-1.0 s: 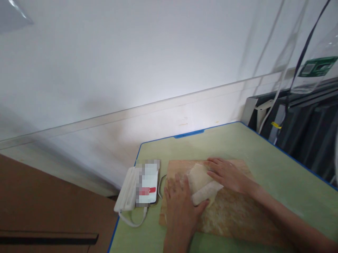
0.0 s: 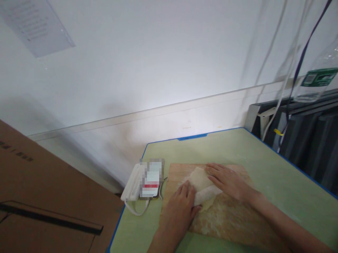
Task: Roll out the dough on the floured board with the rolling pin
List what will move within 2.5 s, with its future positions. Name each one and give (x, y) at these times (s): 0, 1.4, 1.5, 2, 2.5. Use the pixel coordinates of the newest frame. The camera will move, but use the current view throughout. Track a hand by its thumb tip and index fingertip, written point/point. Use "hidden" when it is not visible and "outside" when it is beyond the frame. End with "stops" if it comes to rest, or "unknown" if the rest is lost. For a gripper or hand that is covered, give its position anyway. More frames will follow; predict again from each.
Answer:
pale rolling pin: (206, 195) (198, 199) (199, 202) (199, 209) (204, 199)
left hand: (196, 207)/(195, 188) (183, 203)/(181, 199) (186, 211)/(180, 200) (187, 218)/(180, 206) (192, 221)/(191, 210)
right hand: (209, 177)/(204, 171) (215, 197)/(210, 182) (216, 202)/(211, 184) (216, 208)/(213, 192) (220, 198)/(212, 183)

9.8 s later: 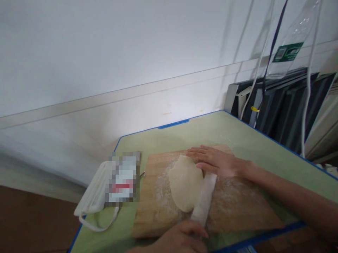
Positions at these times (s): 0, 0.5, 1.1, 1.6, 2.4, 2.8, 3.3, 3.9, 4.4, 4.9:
pale rolling pin: (204, 200) (198, 188) (201, 197) (198, 194) (199, 190) (200, 196) (204, 202) (196, 188) (199, 191) (200, 194)
left hand: outside (193, 240)/(191, 245) outside outside (202, 252)/outside outside (207, 252)/outside (187, 235)/(188, 243) outside outside
right hand: (196, 167)/(186, 156) (194, 163)/(188, 147) (196, 171)/(185, 152) (196, 166)/(186, 155) (198, 169)/(185, 155) (197, 170)/(185, 157) (197, 171)/(186, 161) (193, 162)/(186, 155) stops

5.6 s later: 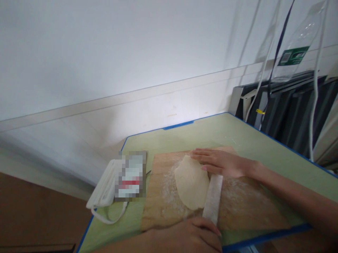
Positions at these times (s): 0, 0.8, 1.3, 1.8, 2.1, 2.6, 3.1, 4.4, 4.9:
pale rolling pin: (213, 200) (198, 187) (205, 190) (212, 194) (217, 196) (204, 193) (208, 195) (208, 195) (195, 190)
left hand: outside outside outside outside outside outside outside/(238, 249) (201, 250)/outside outside/(200, 252)
right hand: (202, 170)/(190, 159) (174, 160)/(169, 152) (176, 165)/(172, 153) (192, 163)/(183, 155) (202, 161)/(194, 154) (171, 158)/(168, 151) (183, 159)/(175, 153) (203, 164)/(208, 172) (182, 158)/(186, 165)

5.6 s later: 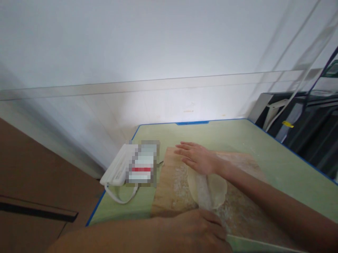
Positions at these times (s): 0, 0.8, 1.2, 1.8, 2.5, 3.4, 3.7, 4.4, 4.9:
pale rolling pin: (203, 193) (197, 195) (192, 196) (184, 195) (197, 191) (187, 193) (204, 191) (203, 193) (198, 193)
right hand: (182, 159)/(174, 153) (164, 161)/(161, 152) (156, 161)/(156, 152) (160, 161)/(157, 160) (184, 159)/(173, 156) (165, 162)/(162, 159) (191, 163)/(182, 155) (180, 158)/(174, 149) (171, 159)/(170, 153)

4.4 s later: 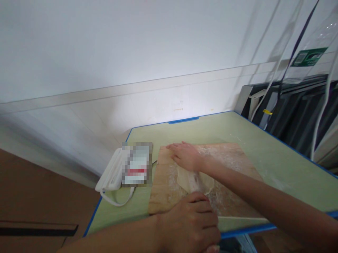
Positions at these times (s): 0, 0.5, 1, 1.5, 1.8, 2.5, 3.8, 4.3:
pale rolling pin: (195, 184) (190, 185) (188, 185) (180, 192) (181, 191) (193, 185) (179, 194) (174, 187)
left hand: (223, 250)/(208, 240) (223, 249)/(209, 239) (222, 246)/(211, 238) (221, 249)/(205, 240) (219, 247)/(202, 242) outside/(205, 242) (221, 248)/(207, 240) (209, 236)/(192, 239)
right hand: (173, 155)/(166, 148) (164, 157)/(163, 152) (165, 157)/(161, 153) (151, 162)/(148, 155) (158, 164)/(154, 159) (178, 155)/(171, 151) (150, 170)/(149, 165) (185, 155)/(179, 146)

